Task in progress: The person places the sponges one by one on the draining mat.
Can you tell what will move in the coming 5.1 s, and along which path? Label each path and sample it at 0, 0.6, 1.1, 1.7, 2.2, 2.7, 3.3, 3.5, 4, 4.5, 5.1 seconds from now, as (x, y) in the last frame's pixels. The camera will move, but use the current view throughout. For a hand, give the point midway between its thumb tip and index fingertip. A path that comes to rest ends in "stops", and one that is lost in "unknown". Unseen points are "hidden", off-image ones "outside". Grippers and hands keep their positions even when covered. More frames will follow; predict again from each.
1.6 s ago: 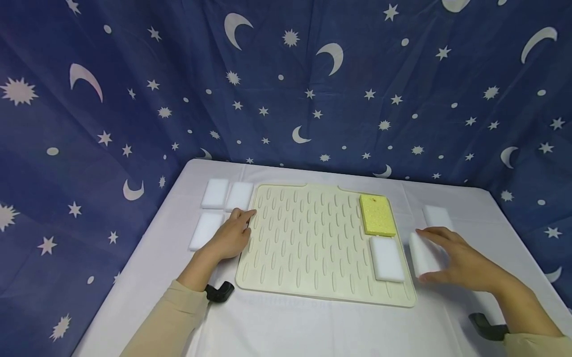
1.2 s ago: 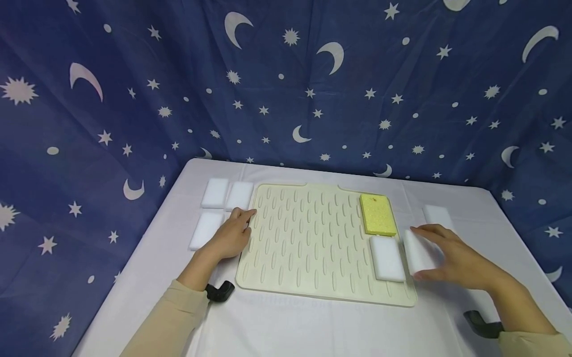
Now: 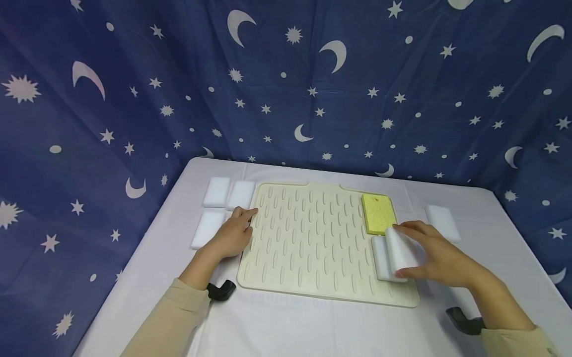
white rectangular sponge: (402, 250) (390, 250) (383, 249) (374, 248) (365, 249) (359, 250) (351, 251) (349, 252) stops
right hand: (394, 250) (383, 250) (375, 250) (364, 248) (356, 248) (349, 249) (341, 250) (339, 250) stops

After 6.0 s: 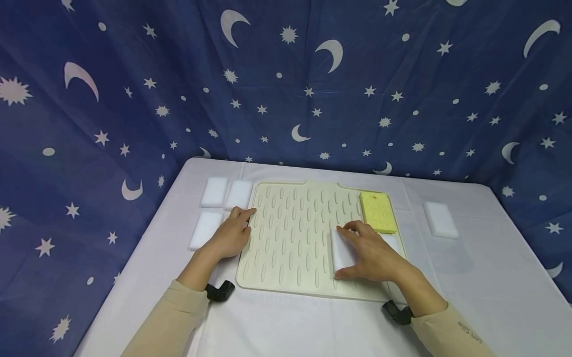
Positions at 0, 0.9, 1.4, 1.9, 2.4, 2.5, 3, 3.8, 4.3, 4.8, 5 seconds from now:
right hand: (336, 251) (348, 242) (361, 233) (373, 228) (385, 223) (387, 222) (400, 221) (412, 220) (420, 221) (427, 221) (429, 220)

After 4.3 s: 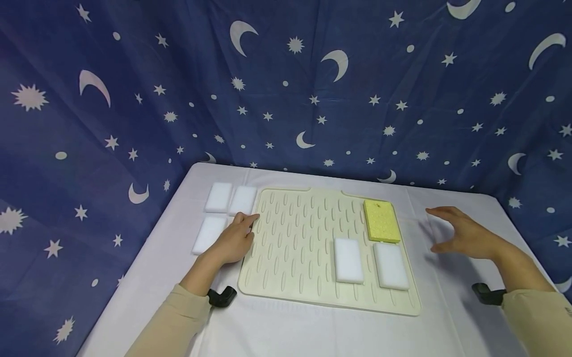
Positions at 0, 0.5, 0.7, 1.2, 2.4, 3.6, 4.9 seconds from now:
white rectangular sponge: (444, 230) (444, 230) (444, 230) (444, 230) (444, 230) (441, 229) (426, 224)
right hand: (424, 230) (431, 229) (433, 229) (435, 227) (435, 229) (431, 229) (412, 221)

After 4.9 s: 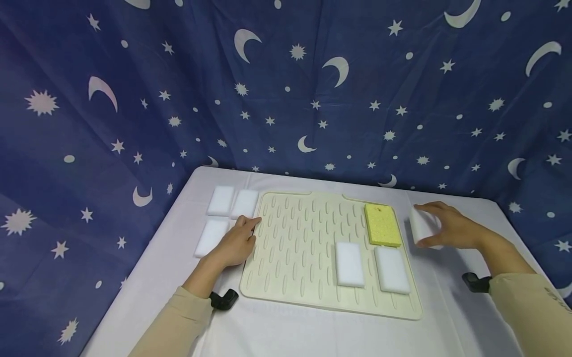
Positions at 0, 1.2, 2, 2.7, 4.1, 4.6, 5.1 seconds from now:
white rectangular sponge: (425, 226) (406, 223) (394, 220) (379, 218) hidden (349, 221) (347, 221)
right hand: (413, 224) (396, 223) (383, 220) (369, 218) unknown

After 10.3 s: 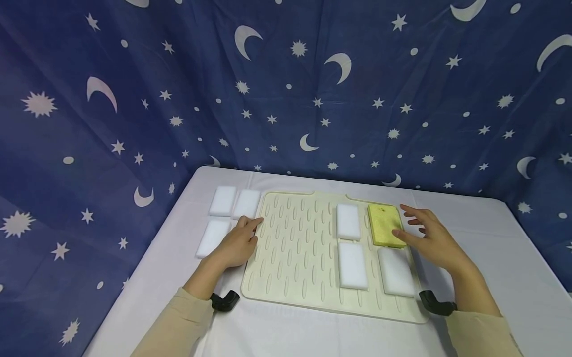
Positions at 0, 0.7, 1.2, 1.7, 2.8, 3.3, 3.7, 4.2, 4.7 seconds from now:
right hand: (396, 218) (407, 222) (410, 228) (405, 236) stops

